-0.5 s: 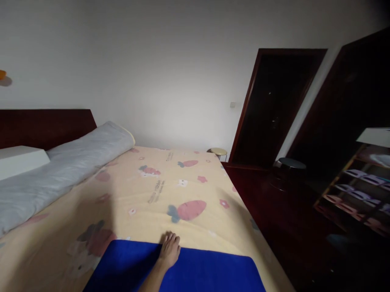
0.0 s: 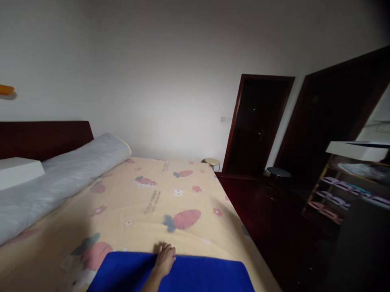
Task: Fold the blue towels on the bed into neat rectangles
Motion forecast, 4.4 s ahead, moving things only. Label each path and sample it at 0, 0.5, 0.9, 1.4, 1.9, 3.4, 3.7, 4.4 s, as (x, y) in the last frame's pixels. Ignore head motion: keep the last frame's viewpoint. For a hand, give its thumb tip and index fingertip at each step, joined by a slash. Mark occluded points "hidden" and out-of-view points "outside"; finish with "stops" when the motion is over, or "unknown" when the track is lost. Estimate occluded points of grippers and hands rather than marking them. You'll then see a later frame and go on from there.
blue towel: (174, 277) (169, 290) outside outside (169, 279) (172, 221) (173, 252) outside
left hand: (173, 258)/(176, 258) (135, 210)/(137, 209) (96, 224)/(94, 221) (67, 234)/(77, 224) (76, 223)/(70, 216) (129, 202)/(127, 201) (127, 286)/(124, 285) outside

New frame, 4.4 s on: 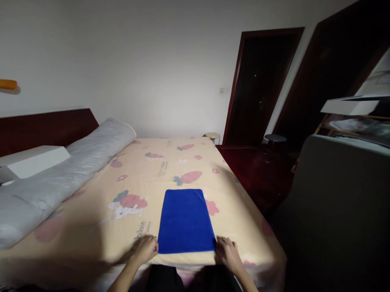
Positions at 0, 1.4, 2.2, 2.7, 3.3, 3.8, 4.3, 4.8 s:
left hand: (159, 247)/(158, 251) (175, 234)/(177, 220) (178, 202)/(179, 194) (174, 201)/(173, 192) (166, 242)/(169, 228) (170, 264)/(177, 247) (179, 265)/(186, 242) (158, 258)/(166, 248)
right hand: (217, 243)/(216, 241) (197, 232)/(195, 219) (186, 207)/(184, 198) (195, 201)/(199, 194) (207, 243)/(207, 231) (205, 261)/(201, 246) (197, 258)/(190, 243) (215, 250)/(210, 247)

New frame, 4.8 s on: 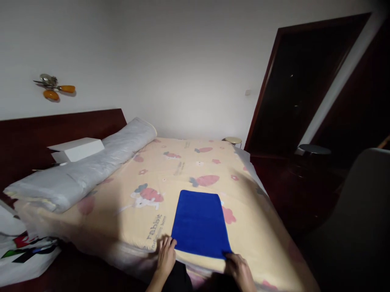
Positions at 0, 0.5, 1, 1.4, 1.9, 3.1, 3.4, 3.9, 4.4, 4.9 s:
left hand: (172, 251)/(179, 245) (171, 237)/(173, 236) (170, 238)/(172, 235) (177, 237)/(178, 238) (183, 245)/(186, 236) (185, 251)/(190, 239) (175, 247)/(183, 240) (173, 239)/(179, 241) (169, 246)/(174, 245) (174, 237)/(179, 229)
right hand: (229, 259)/(224, 255) (229, 245)/(229, 250) (228, 244)/(228, 246) (230, 244)/(229, 241) (190, 255)/(191, 238) (209, 256)/(206, 243) (226, 258)/(221, 248) (231, 252)/(224, 250) (233, 260)/(230, 260) (223, 256)/(216, 250)

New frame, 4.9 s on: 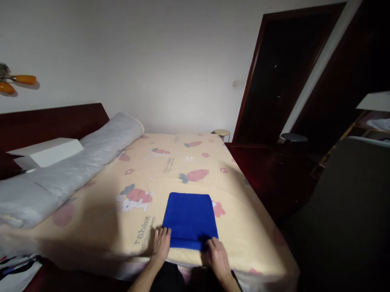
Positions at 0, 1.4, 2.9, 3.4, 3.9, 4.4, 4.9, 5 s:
left hand: (164, 237)/(169, 229) (168, 241)/(173, 240) (172, 234)/(175, 222) (175, 230)/(179, 218) (163, 234)/(167, 221) (164, 251)/(177, 241) (160, 242)/(169, 239) (160, 243)/(167, 241)
right hand: (213, 250)/(206, 244) (204, 254)/(202, 241) (205, 236)/(205, 227) (202, 233)/(201, 224) (219, 239)/(217, 229) (215, 258)/(206, 244) (217, 247)/(211, 243) (218, 247)/(212, 243)

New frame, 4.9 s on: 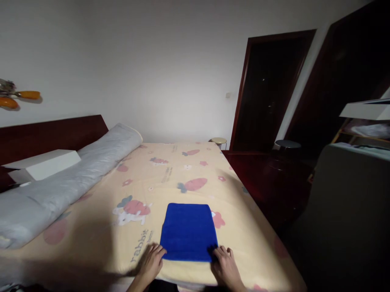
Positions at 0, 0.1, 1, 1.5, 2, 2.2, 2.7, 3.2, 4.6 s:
left hand: (158, 259)/(168, 256) (158, 260)/(166, 257) (169, 250)/(173, 236) (171, 246)/(173, 240) (169, 242)/(172, 229) (180, 240)/(183, 230) (175, 235)/(179, 225) (180, 265)/(191, 254) (167, 245)/(171, 232)
right hand: (219, 263)/(212, 258) (219, 262)/(213, 258) (207, 252)/(206, 241) (207, 248)/(205, 241) (204, 240)/(202, 232) (195, 238)/(193, 231) (200, 233)/(199, 226) (208, 264)/(199, 250) (206, 247)/(205, 235)

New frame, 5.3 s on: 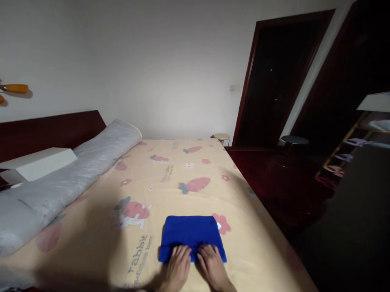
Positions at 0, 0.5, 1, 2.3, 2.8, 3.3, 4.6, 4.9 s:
blue towel: (192, 238) (191, 237) (191, 237) (191, 237) (191, 236) (190, 247) stops
left hand: (184, 256)/(188, 245) (185, 250)/(189, 238) (182, 243)/(187, 231) (178, 268)/(188, 252) (164, 254)/(172, 248) (178, 263)/(183, 247) (168, 253)/(171, 241) (177, 262)/(182, 247)
right hand: (202, 253)/(199, 249) (198, 250)/(194, 240) (200, 240)/(198, 231) (212, 267)/(202, 252) (219, 257)/(211, 251) (201, 265)/(195, 246) (210, 253)/(208, 246) (200, 256)/(197, 244)

